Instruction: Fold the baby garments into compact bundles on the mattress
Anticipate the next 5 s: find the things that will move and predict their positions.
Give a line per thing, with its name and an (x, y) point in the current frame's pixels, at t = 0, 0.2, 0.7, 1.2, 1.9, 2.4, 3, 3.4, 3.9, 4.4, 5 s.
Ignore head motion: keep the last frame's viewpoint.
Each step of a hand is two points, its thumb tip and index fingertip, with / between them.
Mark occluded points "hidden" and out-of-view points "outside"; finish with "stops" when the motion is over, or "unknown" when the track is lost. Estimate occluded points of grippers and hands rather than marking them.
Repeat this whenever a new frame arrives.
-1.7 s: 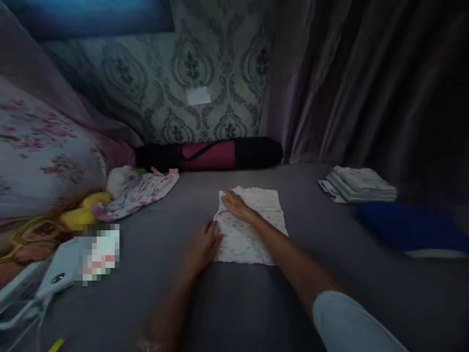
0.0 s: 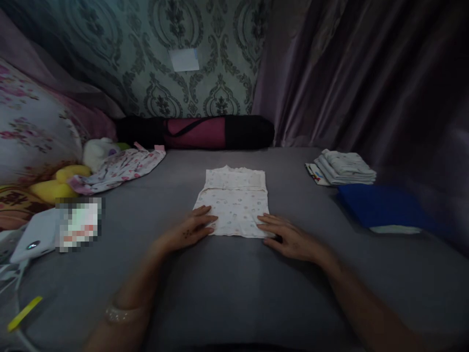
white patterned baby shirt: (234, 202) (235, 202) (233, 203) (234, 202) (234, 200) (235, 206) (237, 209) (236, 197) (236, 193) stops
left hand: (212, 230)/(216, 219) (206, 235)/(210, 227) (191, 217)/(183, 224) (195, 218)/(191, 219) (191, 216)/(195, 215) (188, 227)/(193, 226) (194, 224)/(202, 221) (203, 191)/(209, 189) (211, 177)/(208, 173) (207, 177)/(210, 170) (207, 193)/(201, 198)
right hand: (266, 242)/(257, 226) (269, 243)/(260, 237) (273, 227)/(279, 234) (271, 223)/(272, 223) (275, 223)/(267, 219) (280, 233)/(271, 230) (281, 229)/(271, 231) (273, 195)/(268, 198) (266, 181)/(265, 182) (269, 176)/(269, 175) (269, 198)/(273, 205)

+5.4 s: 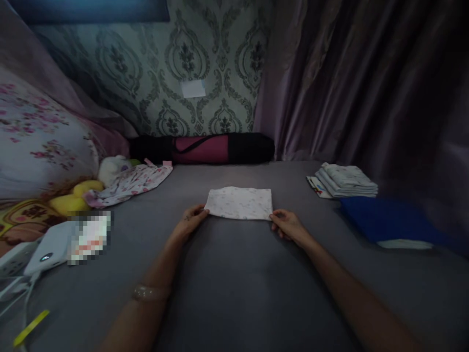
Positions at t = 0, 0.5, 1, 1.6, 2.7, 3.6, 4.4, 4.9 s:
white patterned baby shirt: (240, 203) (240, 204) (243, 214) stops
left hand: (211, 210)/(210, 210) (211, 210)/(207, 221) (214, 219)/(204, 230) (213, 201)/(211, 202) (230, 205)/(232, 197) (234, 210)/(224, 200) (232, 211)/(220, 202) (223, 213)/(217, 204)
right hand: (269, 215)/(271, 216) (273, 215)/(276, 224) (273, 223)/(288, 236) (276, 201)/(277, 203) (253, 202)/(247, 195) (242, 210)/(249, 199) (256, 211)/(256, 202) (259, 209)/(264, 199)

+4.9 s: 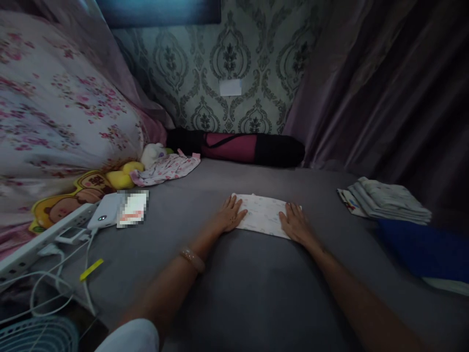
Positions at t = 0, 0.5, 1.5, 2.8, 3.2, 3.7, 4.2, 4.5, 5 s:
left hand: (246, 211)/(241, 202) (234, 212)/(234, 204) (233, 215)/(235, 208) (221, 205)/(227, 202) (220, 204)/(225, 201) (236, 205)/(241, 200) (260, 210)/(259, 202) (233, 205)/(229, 199) (256, 206)/(259, 200)
right hand: (282, 214)/(287, 205) (279, 213)/(283, 204) (257, 213)/(261, 203) (234, 206)/(238, 196) (225, 212)/(231, 200) (259, 208)/(260, 196) (264, 210)/(266, 201) (301, 214)/(303, 211) (297, 222)/(301, 227)

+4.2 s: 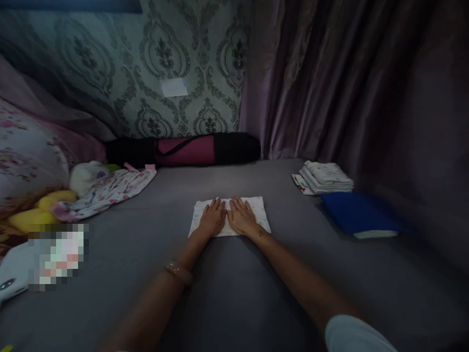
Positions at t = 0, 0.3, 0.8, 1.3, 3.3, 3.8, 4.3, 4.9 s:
white patterned baby shirt: (229, 216) (230, 217) (231, 216) (231, 215) (212, 215) stops
left hand: (225, 212)/(224, 203) (197, 213)/(192, 208) (219, 209)/(222, 202) (232, 209)/(228, 202) (193, 215)/(197, 221) (191, 213)/(193, 228) (195, 220)/(194, 224) (194, 224)/(195, 218)
right hand: (228, 211)/(230, 201) (262, 206)/(264, 202) (260, 214)/(265, 217) (259, 203)/(257, 209) (195, 212)/(202, 203) (196, 209)/(199, 207) (228, 194)/(223, 191) (208, 211)/(215, 198)

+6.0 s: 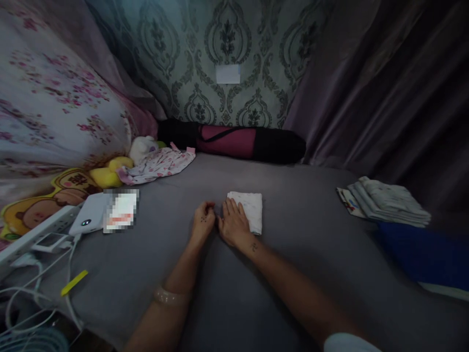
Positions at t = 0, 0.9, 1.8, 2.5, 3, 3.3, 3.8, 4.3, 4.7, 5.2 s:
white patterned baby shirt: (245, 212) (244, 213) (247, 214) (263, 198) (265, 206) (262, 213) stops
left hand: (210, 209)/(216, 204) (231, 209)/(225, 213) (243, 210)/(240, 209) (266, 213)/(266, 203) (248, 201)/(245, 200) (252, 210)/(250, 209) (253, 218)/(246, 207) (260, 207)/(256, 194) (262, 212)/(257, 200) (278, 211)/(271, 200)
right hand: (218, 216)/(224, 202) (267, 202)/(258, 197) (271, 200)/(266, 198) (276, 189)/(260, 188) (272, 200)/(268, 196) (267, 209)/(262, 204) (275, 215)/(278, 199) (324, 281)/(322, 255) (324, 286)/(322, 260) (323, 285)/(321, 261)

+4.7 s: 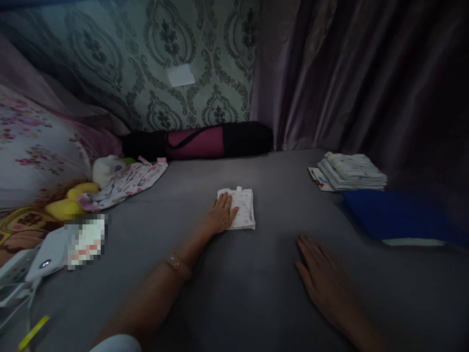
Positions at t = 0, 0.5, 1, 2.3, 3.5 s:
white patterned baby shirt: (237, 208) (236, 209) (234, 208) (244, 206) (453, 209)
left hand: (237, 208)/(232, 197) (251, 204)/(245, 194) (266, 205)/(253, 193) (246, 204)/(242, 192) (220, 205)/(210, 198)
right hand: (298, 265)/(296, 242) (297, 266)/(296, 243) (297, 265)/(296, 243) (252, 206)/(251, 205) outside/(449, 199)

